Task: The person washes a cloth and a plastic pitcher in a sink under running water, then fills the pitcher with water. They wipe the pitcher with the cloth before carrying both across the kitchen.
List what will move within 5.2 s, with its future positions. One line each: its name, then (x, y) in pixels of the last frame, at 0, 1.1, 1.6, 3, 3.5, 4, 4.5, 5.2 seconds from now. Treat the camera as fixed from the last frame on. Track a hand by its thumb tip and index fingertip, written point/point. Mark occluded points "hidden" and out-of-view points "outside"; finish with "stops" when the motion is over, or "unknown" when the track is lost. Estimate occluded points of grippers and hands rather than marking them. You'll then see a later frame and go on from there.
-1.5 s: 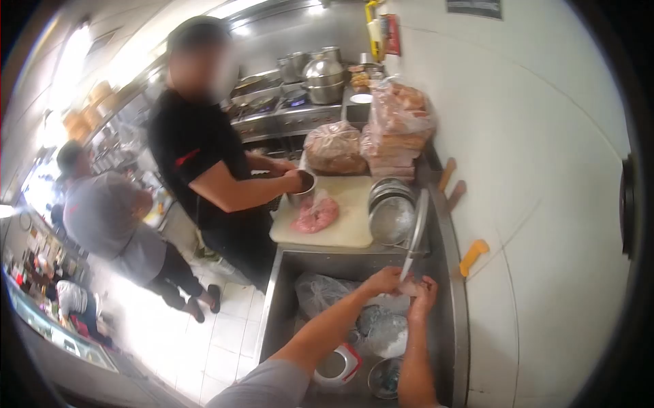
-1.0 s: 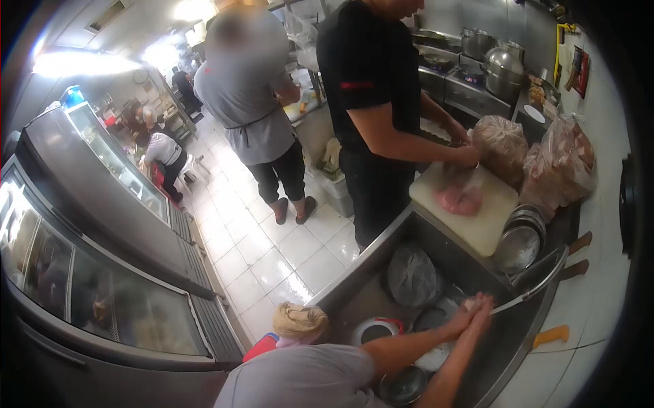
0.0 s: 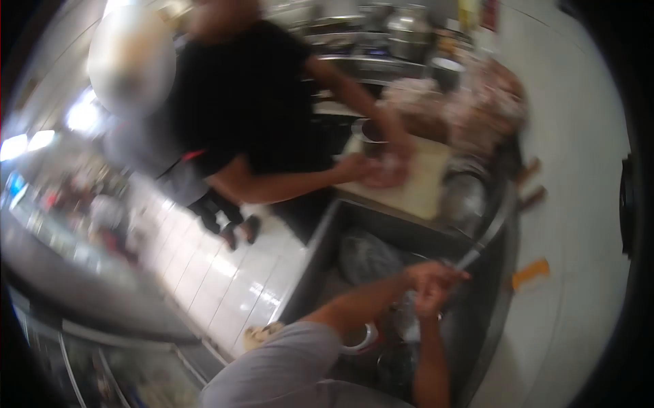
small whitish cloth: (433, 283) (435, 260) (445, 257) (434, 261) (424, 293) (433, 278) (447, 272) (452, 268)
left hand: (449, 286)/(458, 283) (441, 259)/(441, 249) (453, 255)/(455, 258) (445, 260)/(452, 257) (441, 298)/(448, 300) (424, 281)/(436, 266) (442, 278)/(446, 268) (447, 270)/(451, 256)
right hand: (422, 280)/(425, 275) (447, 253)/(444, 252) (460, 257)/(457, 256) (438, 257)/(439, 251) (401, 296)/(405, 288) (446, 282)/(442, 281) (453, 258)/(453, 254) (459, 268)/(460, 261)

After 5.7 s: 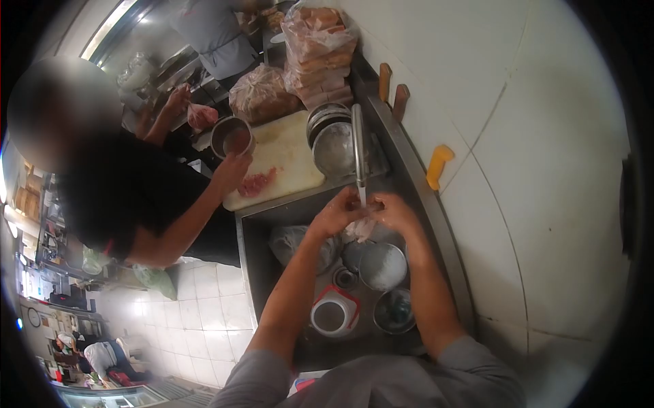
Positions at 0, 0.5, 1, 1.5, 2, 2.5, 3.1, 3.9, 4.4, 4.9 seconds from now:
small whitish cloth: (361, 224) (364, 215) (372, 211) (344, 214) (371, 266) (333, 304) (278, 351) (246, 367) (254, 360) (254, 360)
dark grey cloth: (355, 255) (355, 255) (355, 255) (355, 255) (355, 255) (355, 255) (355, 255) (355, 255) (351, 244) (359, 228)
left hand: (365, 211)/(363, 203) (357, 209)/(353, 195) (372, 207)/(362, 199) (344, 203)/(359, 198) (383, 268)/(381, 264) (375, 309)/(373, 304) (278, 363)/(254, 346) (248, 376)/(222, 367) (291, 342)/(295, 338) (375, 228)/(361, 213)
right hand: (370, 213)/(369, 205) (371, 220)/(376, 212) (386, 196)/(381, 201) (354, 200)/(357, 197) (358, 263)/(356, 264) (335, 351)/(332, 347) (292, 347)/(278, 331) (355, 213)/(353, 213) (349, 245)/(351, 234) (351, 227)/(357, 221)

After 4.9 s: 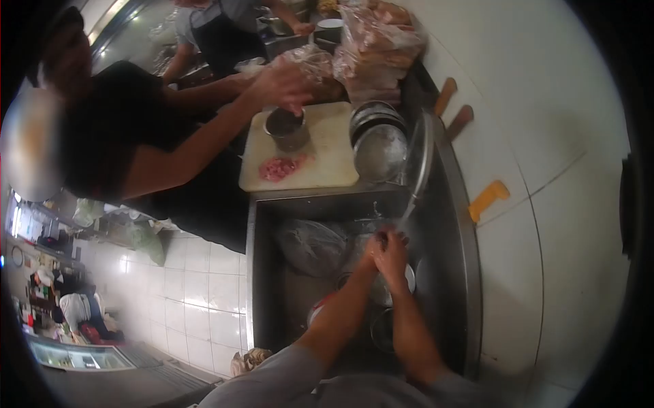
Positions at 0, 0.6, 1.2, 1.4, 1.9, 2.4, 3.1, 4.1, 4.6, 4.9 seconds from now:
dark grey cloth: (383, 241) (380, 224) (394, 235) (394, 227) (396, 237) (387, 227) (393, 226) (376, 235) (394, 227) (389, 232)
left hand: (396, 243)/(385, 225) (387, 237)/(382, 231) (385, 219)/(375, 207) (402, 230)/(396, 220) (410, 227)/(415, 234) (388, 213)/(392, 220) (384, 222)/(407, 224) (393, 222)/(392, 232) (391, 217)/(387, 218) (385, 216)/(397, 221)
right hand: (378, 240)/(384, 234) (377, 220)/(381, 229) (405, 226)/(391, 231) (401, 212)/(395, 212) (388, 236)/(385, 239) (393, 228)/(391, 221) (395, 212)/(393, 212) (372, 247)/(366, 237) (405, 221)/(410, 212) (388, 216)/(390, 224)

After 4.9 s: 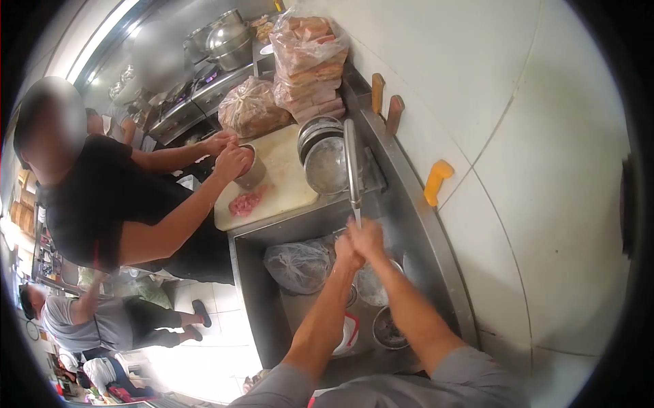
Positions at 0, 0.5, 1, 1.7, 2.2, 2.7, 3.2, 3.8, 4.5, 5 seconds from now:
dark grey cloth: (356, 237) (357, 237) (355, 228) (346, 256) (354, 238) (354, 231) (331, 305) (261, 336) (308, 357) (309, 363)
white plastic pitcher with red handle: (344, 333) (344, 333) (344, 333) (344, 333) (344, 333) (344, 333) (344, 333) (331, 303) (359, 246) (355, 242)
left hand: (347, 223)/(361, 224) (345, 226)/(353, 226) (349, 226)/(355, 222) (368, 243)/(373, 239) (353, 232)/(343, 229) (346, 229)/(358, 217) (355, 293)/(360, 290) (271, 325)/(270, 319) (318, 349)/(316, 341) (318, 352)/(318, 345)
right hand: (349, 222)/(355, 229) (364, 215)/(361, 221) (355, 216)/(357, 217) (323, 266)/(328, 266) (361, 219)/(357, 218) (354, 213)/(348, 221) (303, 327)/(303, 316) (332, 267)/(337, 266) (345, 242)/(353, 230) (343, 244)/(347, 221)

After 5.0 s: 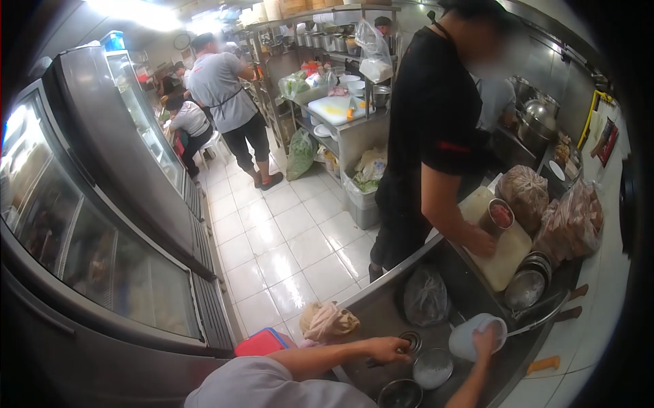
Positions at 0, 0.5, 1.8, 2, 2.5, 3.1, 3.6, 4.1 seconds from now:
dark grey cloth: (386, 354) (381, 358) (378, 358) (389, 356) (412, 353) (503, 329) (504, 322) (483, 355)
white plastic pitcher with red handle: (476, 337) (461, 337) (462, 343) (459, 339) (487, 336) (425, 366) (408, 368) (437, 379)
left hand: (409, 359)/(406, 354) (405, 364)/(402, 359) (405, 362)/(400, 358) (410, 362)/(406, 358) (424, 329)/(424, 330) (507, 336)/(507, 331) (505, 329)/(506, 325) (487, 355)/(488, 355)
right hand: (478, 330)/(493, 323) (483, 330)/(489, 326) (489, 332)/(489, 333) (490, 329)/(490, 329) (500, 331)/(499, 332) (425, 367)/(425, 358) (375, 372)/(380, 369) (496, 355)/(492, 353)

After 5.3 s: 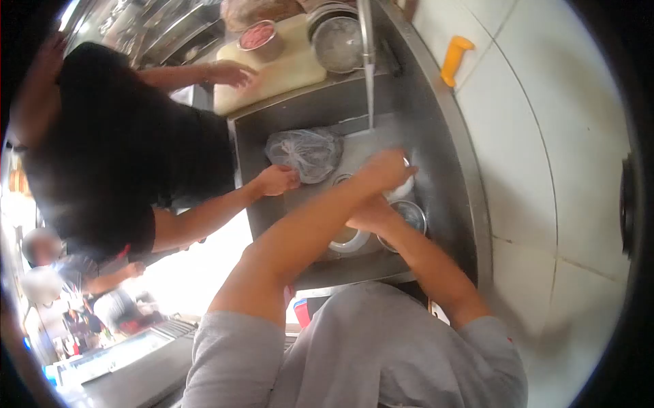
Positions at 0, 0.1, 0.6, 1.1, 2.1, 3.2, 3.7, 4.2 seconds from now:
dark grey cloth: (386, 190) (361, 145) (330, 298) (312, 363) (268, 355) hidden hidden hidden
white plastic pitcher with red handle: (348, 235) (336, 226) (330, 164) (344, 148) (316, 217) (325, 232) stops
left hand: (415, 170)/(399, 159) (382, 141)/(363, 135) (178, 291)/(182, 286) (303, 349)/(307, 354) (263, 345)/(263, 345) (281, 344)/(278, 339) (287, 341)/(283, 338) (296, 332)/(292, 327)
right hand: (335, 209)/(336, 199) (324, 229)/(322, 218) (343, 131)/(352, 128) (376, 115)/(374, 111) (344, 183)/(336, 182) (356, 77)/(370, 61) (347, 145)/(350, 142) (311, 181)/(309, 181)

